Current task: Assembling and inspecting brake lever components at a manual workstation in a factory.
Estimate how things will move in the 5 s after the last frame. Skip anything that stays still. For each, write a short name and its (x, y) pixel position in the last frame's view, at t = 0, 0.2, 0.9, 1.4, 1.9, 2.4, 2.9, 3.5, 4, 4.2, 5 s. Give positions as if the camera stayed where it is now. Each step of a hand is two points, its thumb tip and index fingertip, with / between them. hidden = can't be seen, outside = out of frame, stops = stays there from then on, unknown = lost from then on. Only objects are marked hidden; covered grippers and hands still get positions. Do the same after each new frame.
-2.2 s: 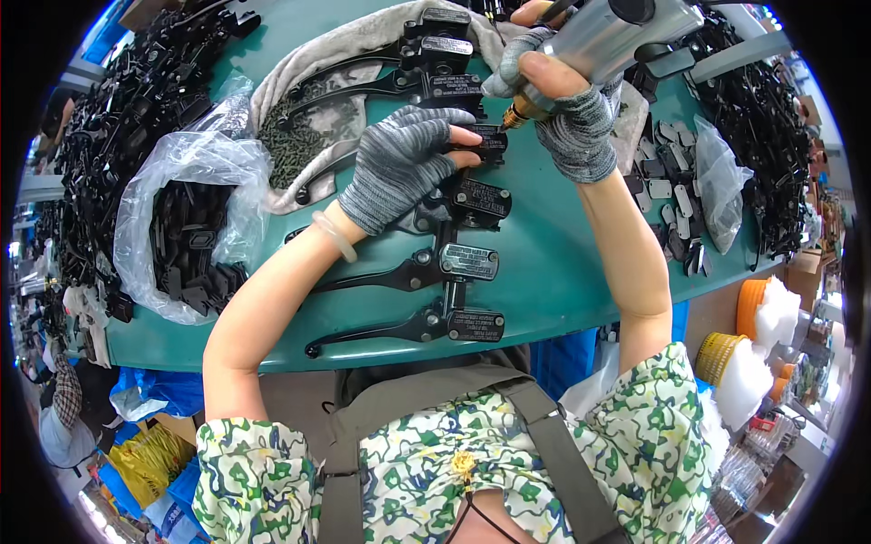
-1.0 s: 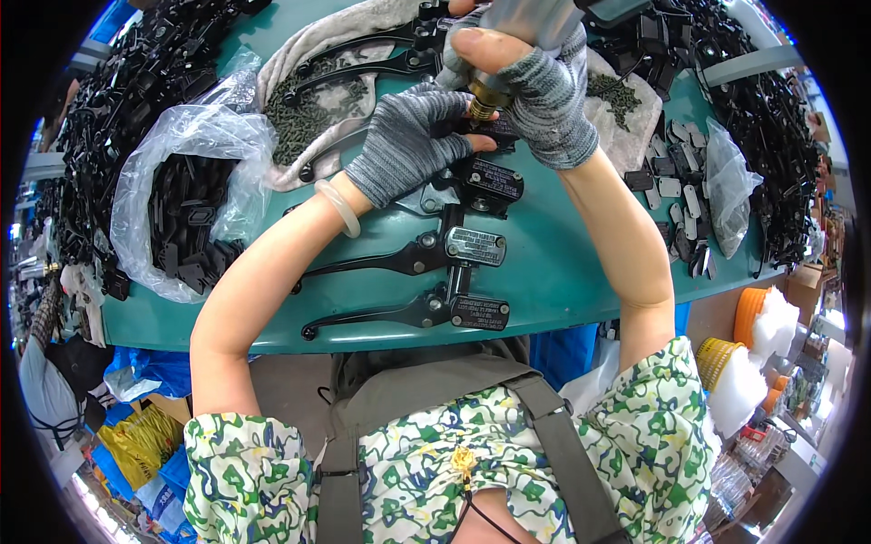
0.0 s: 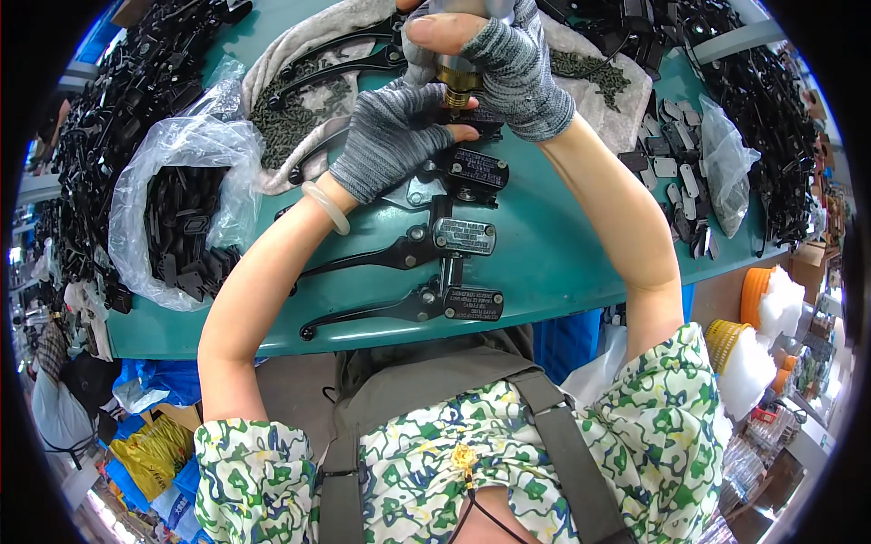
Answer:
silver pneumatic screwdriver: (460, 34) (457, 31) (452, 25) (447, 11) (461, 10) (471, 25) (471, 29) (475, 17) (469, 17) (468, 22) (474, 29)
left hand: (475, 136)/(458, 113) (472, 138)/(454, 114) (469, 136)/(463, 100) (465, 136)/(459, 108) (479, 105)/(463, 58) (515, 92)/(470, 58) (481, 114)/(460, 70) (458, 128)/(444, 89) (494, 101)/(469, 50) (496, 84)/(465, 40) (465, 126)/(449, 78)
right hand: (406, 64)/(395, 35) (414, 31)/(402, 6) (415, 71)/(388, 61) (405, 76)/(378, 68) (420, 61)/(397, 30) outside/(551, 16) outside (419, 9)/outside (443, 12)/outside outside (423, 26)/outside

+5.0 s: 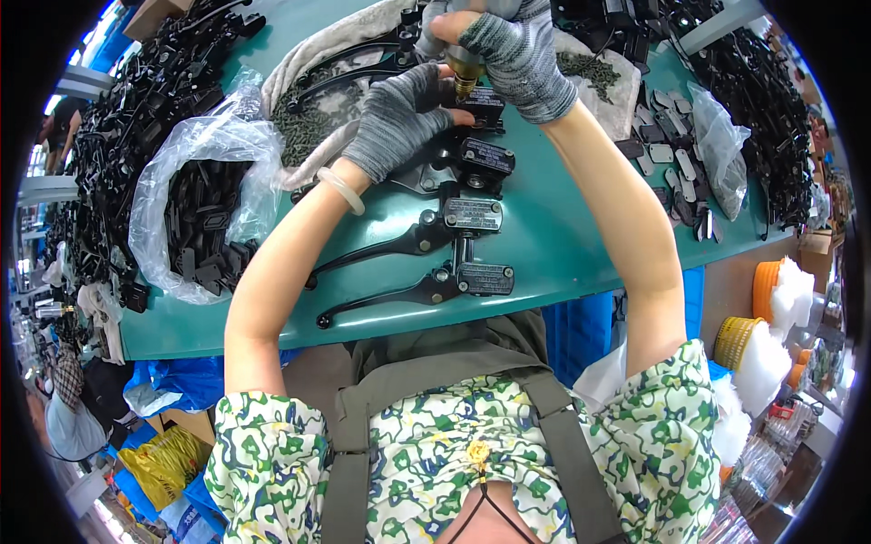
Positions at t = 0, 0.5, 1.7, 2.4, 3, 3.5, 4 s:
silver pneumatic screwdriver: (476, 27) (475, 40) (646, 66) (594, 63) (560, 58) (539, 57) (518, 66)
black brake lever with labelled cap: (456, 106) (458, 108) (435, 105) stops
left hand: (473, 121)/(456, 78) (471, 123)/(454, 74) (469, 165)/(479, 137) (475, 173)/(480, 150) (478, 175)/(473, 145) stops
right hand: (433, 25)/outside (441, 21)/outside (546, 53)/(549, 23) (541, 69)/(526, 44) (499, 90)/(480, 63) (478, 89)/(468, 44) (455, 57)/(460, 15)

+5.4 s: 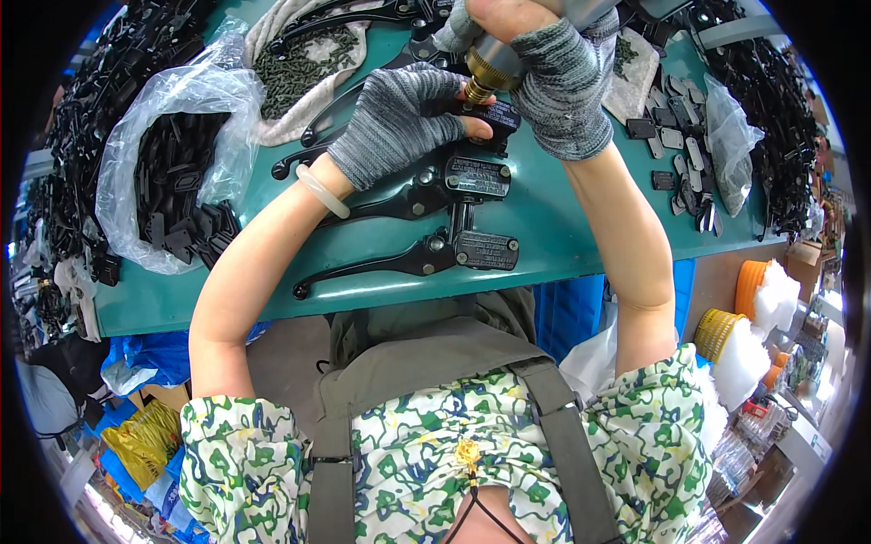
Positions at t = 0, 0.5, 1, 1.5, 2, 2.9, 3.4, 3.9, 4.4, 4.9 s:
silver pneumatic screwdriver: (524, 30) (497, 40) (680, 100) (663, 91) (671, 88) (656, 83) (684, 220) (667, 183) (651, 208) (610, 164)
black brake lever with labelled cap: (441, 185) (441, 185) (447, 183) (449, 184) (445, 182) (448, 184) (429, 171) stops
black brake lever with labelled cap: (459, 120) (456, 116) (441, 125) stops
left hand: (488, 139)/(486, 100) (485, 138)/(483, 101) (465, 195)/(476, 162) (465, 202)/(474, 172) (466, 199)/(471, 165) (474, 199)/(466, 159) (470, 267)/(480, 245) (472, 265)/(479, 241) (471, 259)/(467, 228) (470, 260)/(461, 224)
right hand: outside (464, 3)/outside (552, 95)/(581, 41) (501, 119)/(504, 87) (572, 107)/(547, 21) (535, 103)/(493, 16) (560, 258)/(560, 153) (570, 248)/(555, 138) (499, 297)/(495, 138) (489, 264)/(483, 137)

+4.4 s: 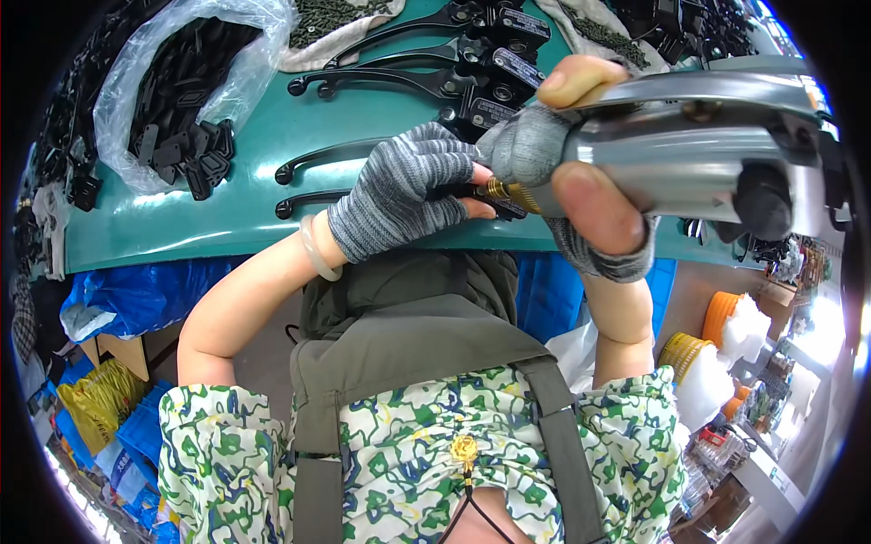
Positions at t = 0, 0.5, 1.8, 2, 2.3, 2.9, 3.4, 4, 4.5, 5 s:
silver pneumatic screwdriver: (674, 160) (636, 122) (752, 50) stops
black brake lever with labelled cap: (460, 201) (457, 195) (525, 174) (525, 174) (525, 174) (525, 174) (547, 149) (569, 123) (591, 177) (757, 220)
black brake lever with labelled cap: (429, 141) (429, 141) (429, 141) (429, 141) (429, 141) (429, 141) (432, 114) (435, 83) (485, 125) (743, 196)
black brake lever with labelled cap: (460, 98) (460, 98) (460, 98) (460, 98) (460, 98) (460, 98) (466, 74) (472, 47) (500, 102) (751, 179)
black brake lever with labelled cap: (479, 57) (479, 57) (479, 57) (479, 57) (479, 57) (479, 57) (477, 41) (474, 21) (482, 100) (746, 175)
bunch of capped black brake levers: hidden hidden outside outside outside (781, 200) (793, 139) hidden hidden hidden
left hand: (479, 212)/(483, 177) (478, 212)/(476, 172) (379, 108)/(413, 61) (374, 100)/(412, 54) (373, 107)/(408, 52) (381, 97)/(381, 59) (346, 58)/(380, 82) (396, 107)/(400, 73) (474, 245)/(470, 166) (626, 231)/(661, 184)
right hand: (560, 183)/(554, 61) (540, 165)/(543, 60) (409, 42)/outside (396, 17)/outside outside (780, 173)/(775, 160) (794, 140)/(796, 131) (681, 206)/(669, 192) (458, 173)/(461, 161) (737, 197)/(735, 189)

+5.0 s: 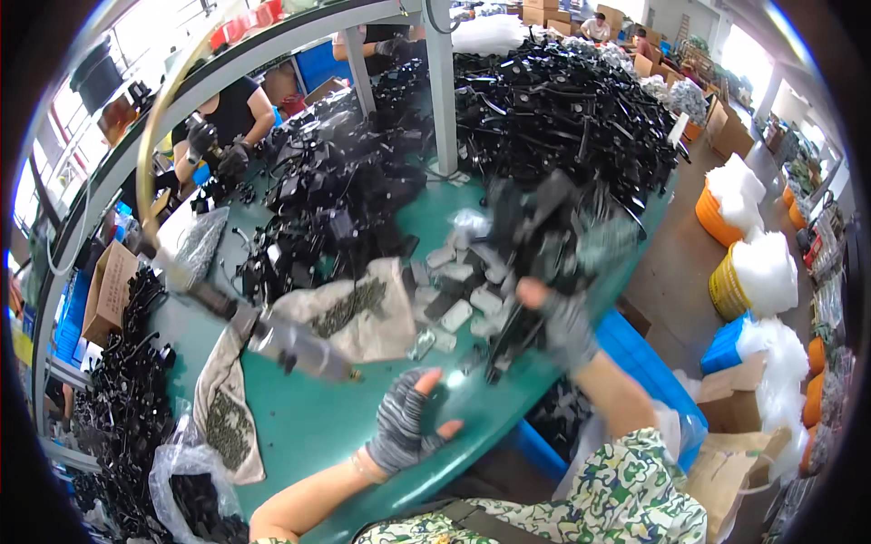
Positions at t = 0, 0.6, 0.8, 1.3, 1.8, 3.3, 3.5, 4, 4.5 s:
black brake lever with open reservoir: hidden hidden hidden hidden hidden (185, 521) (179, 518) (188, 530) (168, 537)
black brake lever with open reservoir: hidden hidden hidden hidden hidden hidden hidden (166, 529) (133, 540)
black brake lever with open reservoir: hidden hidden hidden hidden hidden hidden hidden (173, 534) outside
left hand: (464, 437)/(451, 383) (472, 423)/(462, 379) (473, 421)/(464, 375) (281, 476)/(268, 458) (154, 431)/(132, 414) (169, 531)/(156, 512) (170, 534)/(158, 513) (169, 540)/(157, 522) outside
right hand: (525, 286)/(525, 272) (562, 85)/(579, 82) (581, 93)/(584, 85) (414, 435)/(396, 439) (311, 467)/(298, 467) (279, 493)/(275, 493) (294, 495)/(288, 495) (292, 496)/(288, 495) outside/(160, 532)

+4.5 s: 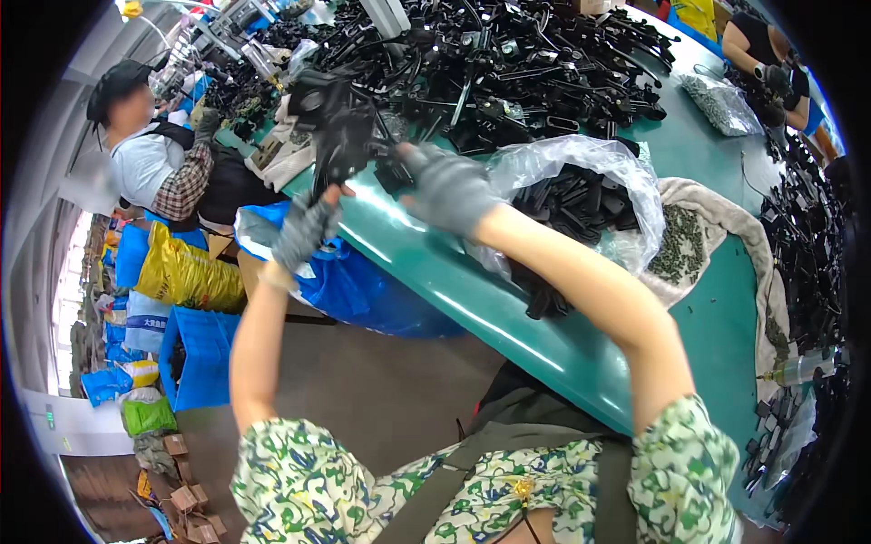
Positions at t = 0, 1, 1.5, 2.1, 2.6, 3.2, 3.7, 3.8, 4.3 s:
black brake lever with open reservoir: (392, 163) (734, 305) (733, 280) stops
black brake lever with open reservoir: (327, 112) (685, 331) (710, 310) (720, 309) stops
black brake lever with open reservoir: (340, 143) (650, 375) (691, 351) (660, 345) (709, 353) stops
left hand: (328, 201)/(338, 197) (622, 377)/(611, 377) (674, 343)/(654, 345) (621, 361)/(638, 311) (668, 334)/(697, 325) (520, 74)/(506, 54) (432, 82)/(404, 72) (428, 79)/(404, 70) (394, 66)/(389, 61)
right hand: (403, 202)/(402, 153) (760, 308)/(741, 292) (748, 308)/(754, 288) (723, 329)/(735, 303) (711, 377)/(729, 346) (721, 375)/(722, 374) (706, 405)/(709, 398) stops

